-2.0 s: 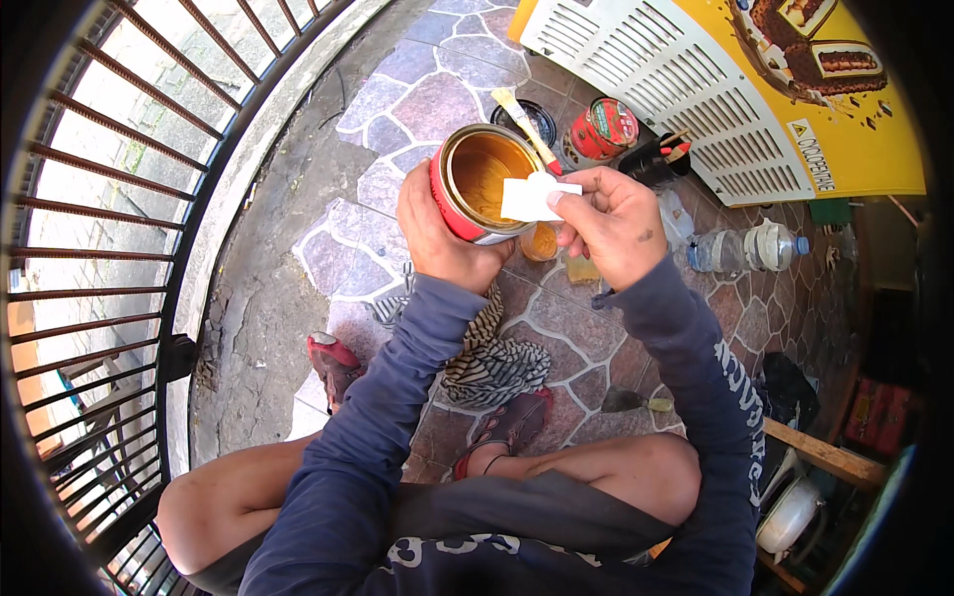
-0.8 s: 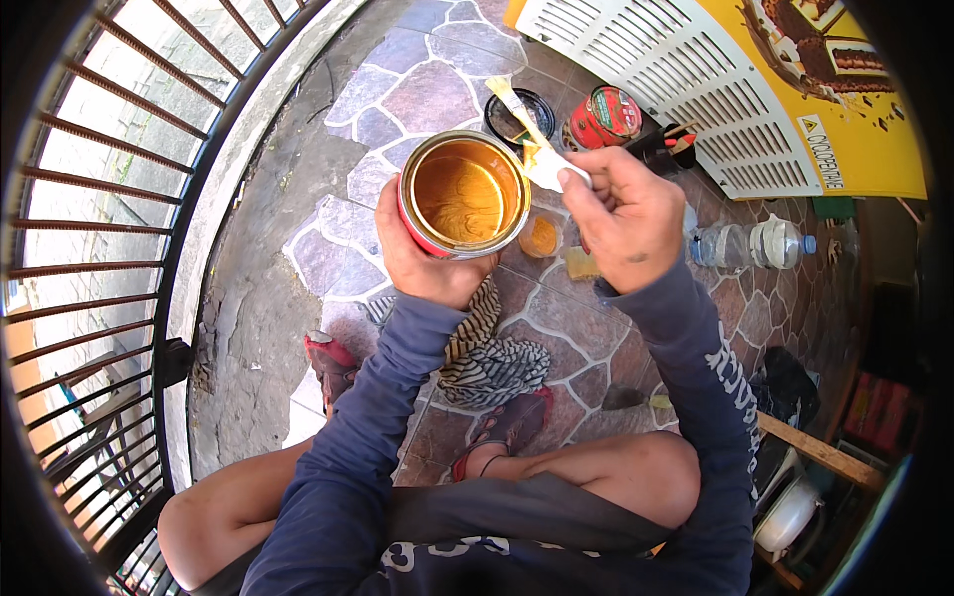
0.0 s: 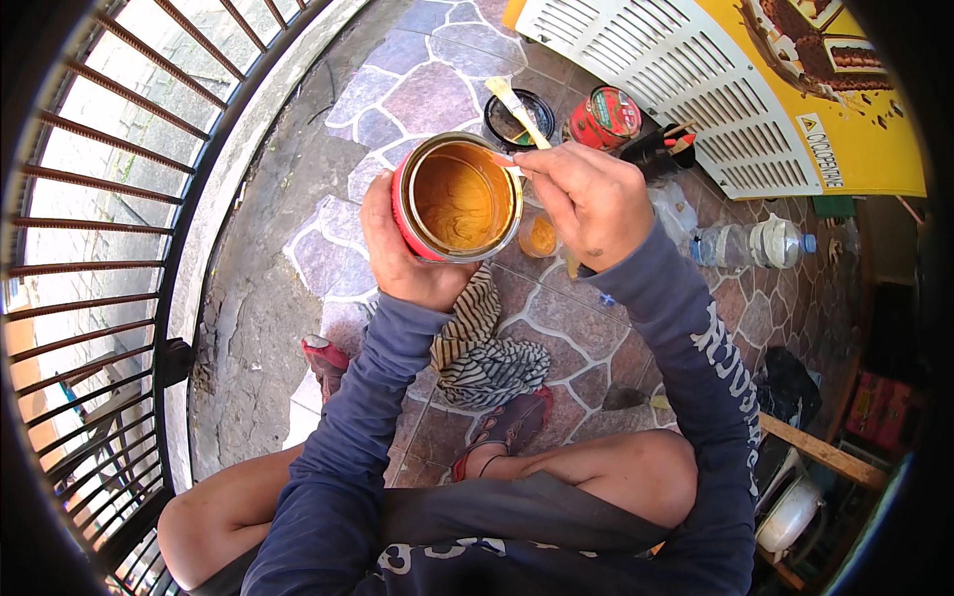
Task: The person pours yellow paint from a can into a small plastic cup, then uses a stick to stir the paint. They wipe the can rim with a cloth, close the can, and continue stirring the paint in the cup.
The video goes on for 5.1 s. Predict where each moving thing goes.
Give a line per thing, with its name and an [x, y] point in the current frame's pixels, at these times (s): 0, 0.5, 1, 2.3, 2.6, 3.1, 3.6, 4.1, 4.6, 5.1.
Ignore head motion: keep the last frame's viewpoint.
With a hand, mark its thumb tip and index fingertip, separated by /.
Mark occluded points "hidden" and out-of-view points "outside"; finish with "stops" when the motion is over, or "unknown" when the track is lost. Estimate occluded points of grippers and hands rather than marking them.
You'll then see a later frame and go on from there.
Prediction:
white plastic scraper: [511, 168] [520, 187] [524, 168] [517, 198] [529, 199] [529, 223] [525, 219] [535, 194] [533, 175] [509, 217]
left hand: [483, 230]/[388, 173] [466, 222]/[380, 167] [470, 221]/[389, 158] [462, 220]/[386, 153] [465, 218]/[390, 150] [467, 217]/[390, 151] [463, 220]/[404, 158] [469, 221]/[399, 155] [475, 226]/[396, 160] [481, 229]/[402, 160]
right hand: [537, 176]/[525, 155] [542, 186]/[535, 169] [537, 165]/[535, 150] [538, 197]/[532, 184] [542, 201]/[541, 192] [546, 212]/[542, 208] [540, 209]/[536, 213] [545, 188]/[542, 185] [563, 183]/[552, 168] [554, 236]/[532, 217]

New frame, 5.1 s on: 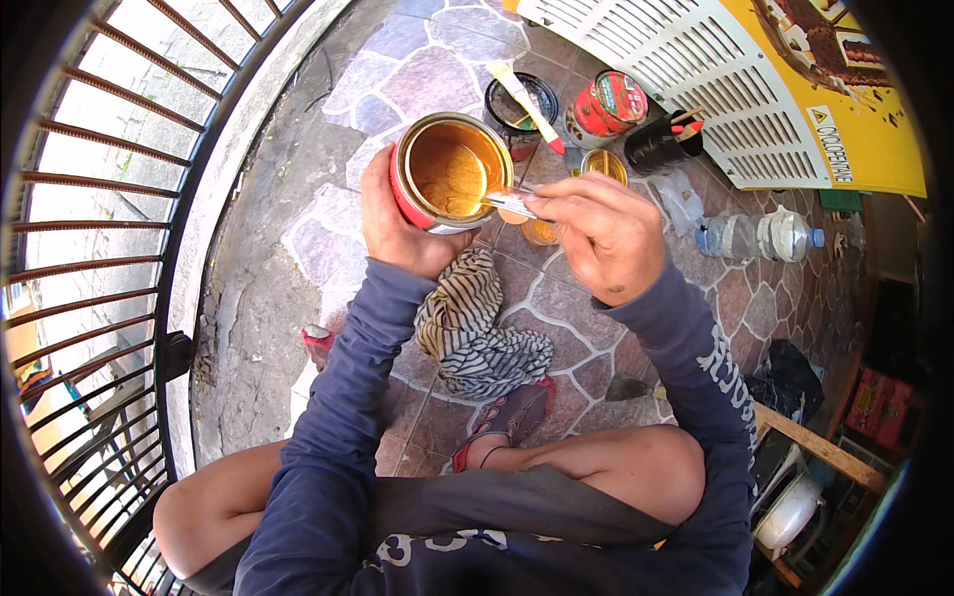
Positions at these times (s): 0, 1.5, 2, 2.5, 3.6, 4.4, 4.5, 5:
white plastic scraper: [510, 206] [548, 178] [628, 168] [633, 169] [642, 190] [641, 213] [624, 221] [484, 281]
wooden stirring stick: hidden hidden [621, 196] [621, 196] [621, 196] [621, 196] [621, 196] [595, 197]
left hand: [482, 217]/[399, 147] [493, 214]/[422, 156] [450, 260]/[429, 248] [458, 310]/[441, 271] [568, 192]/[557, 178] [639, 224]/[623, 215] [638, 242]/[626, 232] [481, 292]/[484, 292]
right hand: [557, 225]/[534, 206] [566, 184]/[561, 173] [649, 183]/[641, 176] [651, 186]/[647, 180] [647, 197]/[637, 194] [649, 235]/[641, 228] [629, 245]/[622, 235] [593, 227]/[601, 227]

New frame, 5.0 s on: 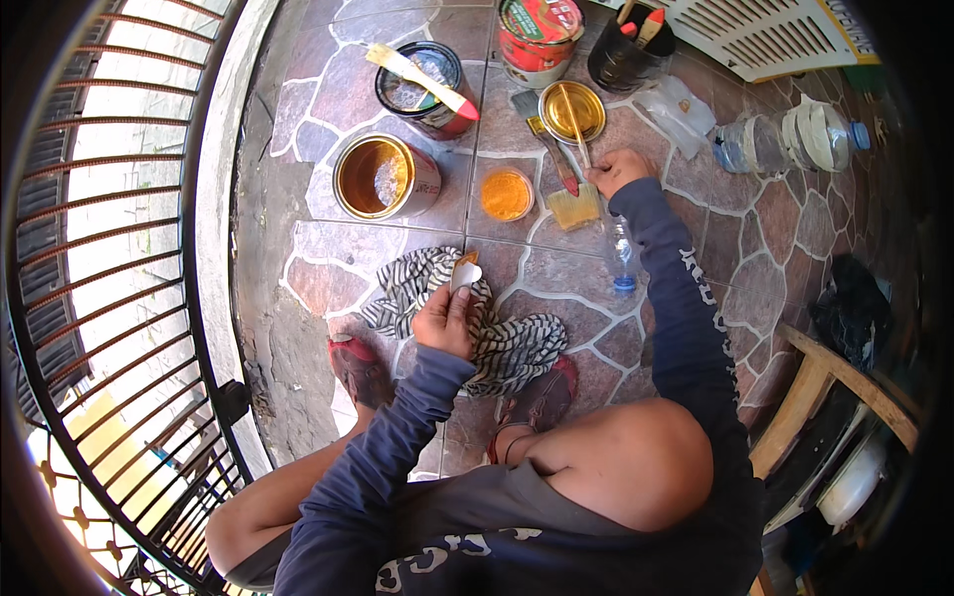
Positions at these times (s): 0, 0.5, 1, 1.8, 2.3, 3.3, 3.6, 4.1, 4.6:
white plastic scraper: [465, 273] [467, 273] [471, 258] [460, 265] [416, 254] [296, 219] [325, 204] [350, 161] [375, 177]
round metal can lid: [572, 112] [572, 112] [572, 112] [572, 112] [581, 109] [375, 168] [381, 171] stops
wooden stirring stick: [578, 137] [616, 116] [514, 190] [556, 155] stops
left hand: [463, 287]/[469, 283] [461, 288]/[461, 279] [470, 278]/[469, 270] [461, 283]/[461, 273] [429, 278]/[421, 272] [285, 239]/[292, 240] [313, 227]/[313, 224] [334, 176]/[326, 182] [368, 217]/[369, 200]
right hand: [587, 172]/[598, 168] [615, 170]/[616, 157] [540, 179]/[541, 172] [635, 105]/[638, 107] [601, 122]/[596, 131] [387, 215]/[388, 208] [407, 219]/[400, 206] [458, 266]/[453, 251] [470, 274]/[467, 258]

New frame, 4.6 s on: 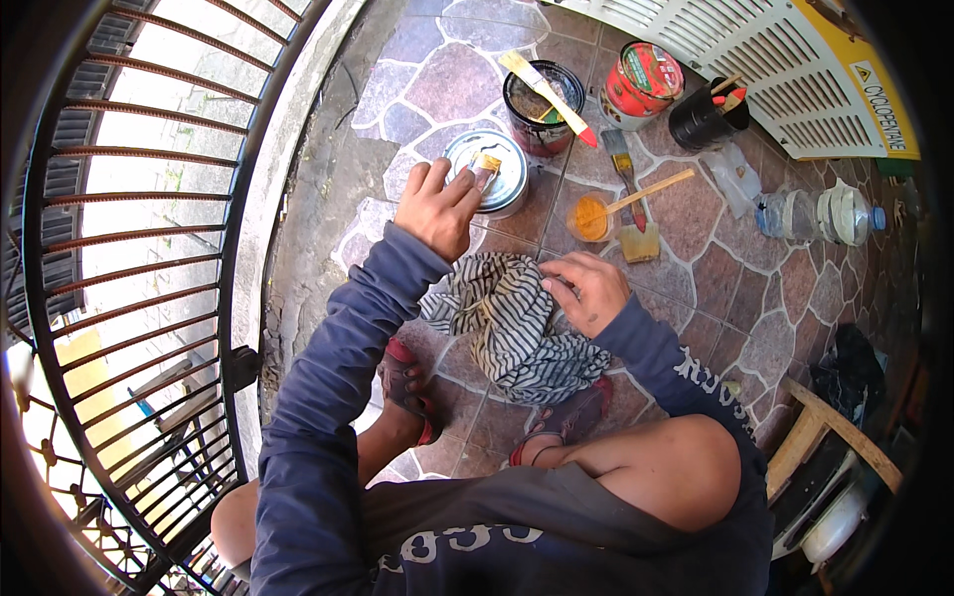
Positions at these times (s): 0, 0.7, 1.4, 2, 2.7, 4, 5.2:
white plastic scraper: [484, 171] [469, 165] [456, 155] [479, 183] [543, 116] [635, 68] [635, 68]
left hand: [468, 207]/[474, 191] [441, 164]/[432, 158] [430, 152]/[419, 152] [460, 207]/[470, 203] [517, 111]/[507, 105] [465, 165]/[462, 141] [447, 160]/[437, 147]
right hand: [550, 281]/[548, 267] [559, 283]/[555, 266] [564, 282]/[560, 269] [570, 290]/[567, 277] [576, 289]/[576, 274] [535, 201]/[550, 195] [506, 210]/[524, 215]

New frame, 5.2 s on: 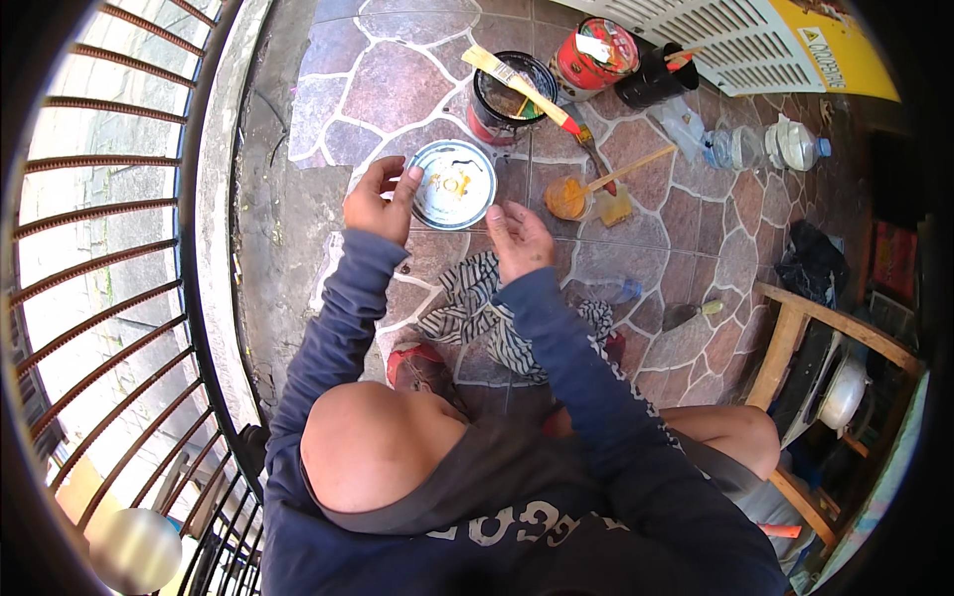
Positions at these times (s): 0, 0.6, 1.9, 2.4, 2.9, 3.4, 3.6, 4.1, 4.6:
left hand: [418, 173]/[399, 161] [441, 238]/[415, 152] [459, 231]/[406, 176] [476, 234]/[420, 175] [453, 221]/[411, 173] [456, 238]/[433, 181] [440, 228]/[432, 179] [425, 224]/[433, 182] [401, 224]/[379, 175]
right hand: [491, 210]/[499, 207] [461, 256]/[479, 271] [403, 204]/[442, 238] [354, 152]/[403, 181] [498, 173]/[504, 199] [473, 230]/[491, 239] [488, 208]/[493, 203] [496, 172]/[501, 186] [506, 223]/[509, 216]

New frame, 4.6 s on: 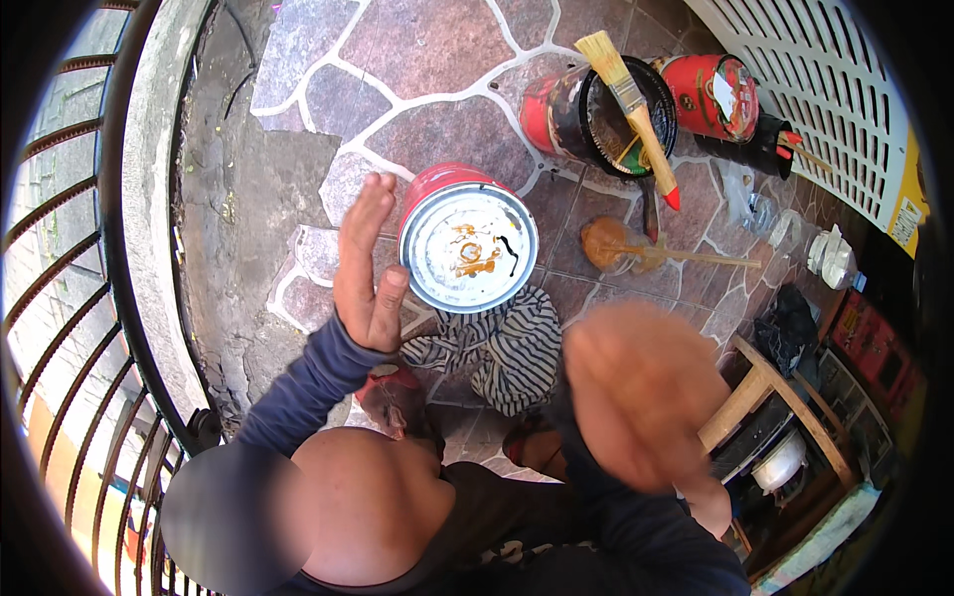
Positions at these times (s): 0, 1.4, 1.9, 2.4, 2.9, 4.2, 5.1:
red can of yellow paint: [465, 235] [446, 254] [450, 268] [439, 279] stops
round metal can lid: [468, 247] [446, 266] [448, 280] [440, 287] [443, 285] [440, 277] [440, 277]
black and white striped cloth: [499, 346] [499, 346] [499, 346] [499, 346] [499, 346] [495, 390] [490, 418]
left hand: [412, 273]/[384, 178] [437, 211]/[485, 175] [409, 251]/[448, 204] [401, 240]/[452, 213] [348, 236]/[442, 190] [467, 299]/[537, 319] [418, 337]/[541, 299]
right hand: [579, 352]/[589, 350] [518, 219]/[509, 250] [460, 257]/[470, 262] [505, 255]/[538, 283] [611, 262]/[586, 266] [532, 375]/[529, 351] [493, 434]/[500, 409]

